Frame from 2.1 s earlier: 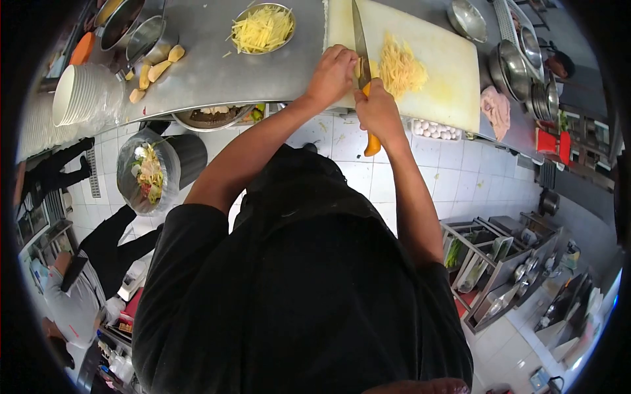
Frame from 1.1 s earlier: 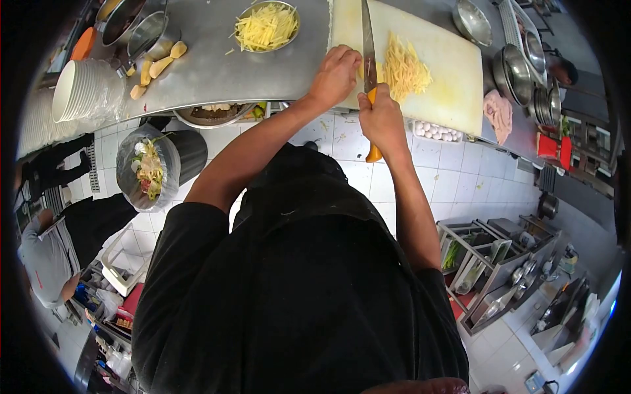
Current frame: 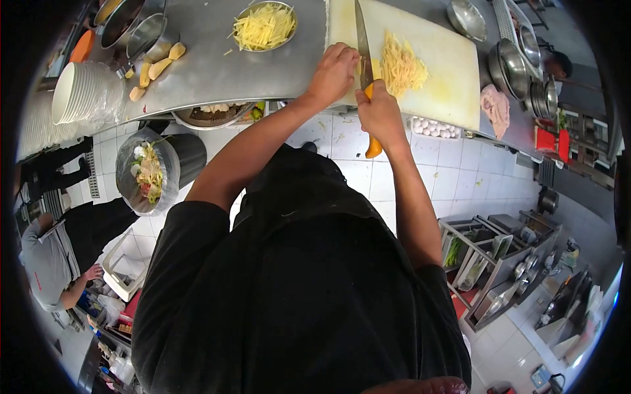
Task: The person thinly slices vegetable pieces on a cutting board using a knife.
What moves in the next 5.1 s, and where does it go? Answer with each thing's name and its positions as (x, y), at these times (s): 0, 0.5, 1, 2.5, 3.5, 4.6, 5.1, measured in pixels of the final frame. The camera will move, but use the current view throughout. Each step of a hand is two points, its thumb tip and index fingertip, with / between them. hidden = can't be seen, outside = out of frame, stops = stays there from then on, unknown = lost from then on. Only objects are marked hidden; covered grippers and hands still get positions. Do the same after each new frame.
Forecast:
knife with orange handle: (367, 75) (372, 71) (367, 75) (371, 72) (417, 117) (396, 146) (397, 145)
peeled ginger piece: (359, 67) (360, 66) (358, 66) (361, 67) (374, 72) stops
left hand: (354, 59)/(356, 57) (352, 59)/(355, 56) (354, 59)/(356, 56) (355, 61)/(357, 58) (373, 91)/(381, 59) (371, 84)/(375, 69) (372, 84)/(377, 74)
right hand: (359, 93)/(370, 95) (363, 87)/(374, 89) (359, 91)/(372, 93) (364, 89)/(374, 91) (405, 133)/(408, 143) (390, 173)/(398, 177) (393, 169)/(401, 173)

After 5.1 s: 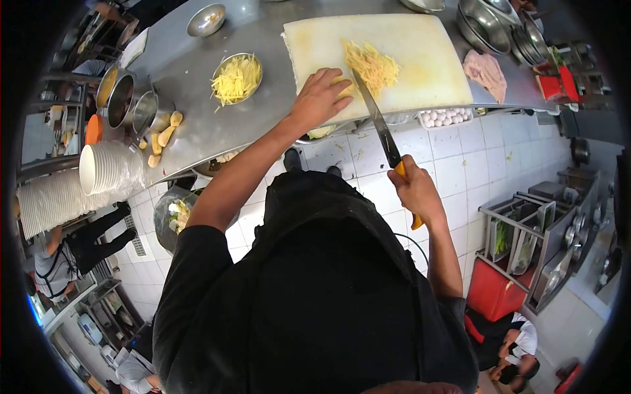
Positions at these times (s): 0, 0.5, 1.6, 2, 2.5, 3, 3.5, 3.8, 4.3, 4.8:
knife with orange handle: (389, 147) (398, 145) (393, 170) (395, 178) (388, 146) (385, 153) (375, 125) (374, 122) (374, 125) (356, 82)
left hand: (347, 97)/(348, 85) (350, 96)/(349, 83) (338, 101)/(342, 87) (343, 101)/(344, 95) (339, 94)/(340, 85) (337, 93)/(340, 84) (332, 92)/(341, 83) stops
right hand: (392, 171)/(402, 172) (399, 169)/(409, 169) (397, 199)/(408, 195) (399, 207)/(410, 202) (390, 172)/(402, 172) (387, 181)/(398, 178) (377, 147)/(386, 143) (376, 143)/(385, 136) (377, 147)/(387, 143) (357, 100)/(367, 97)

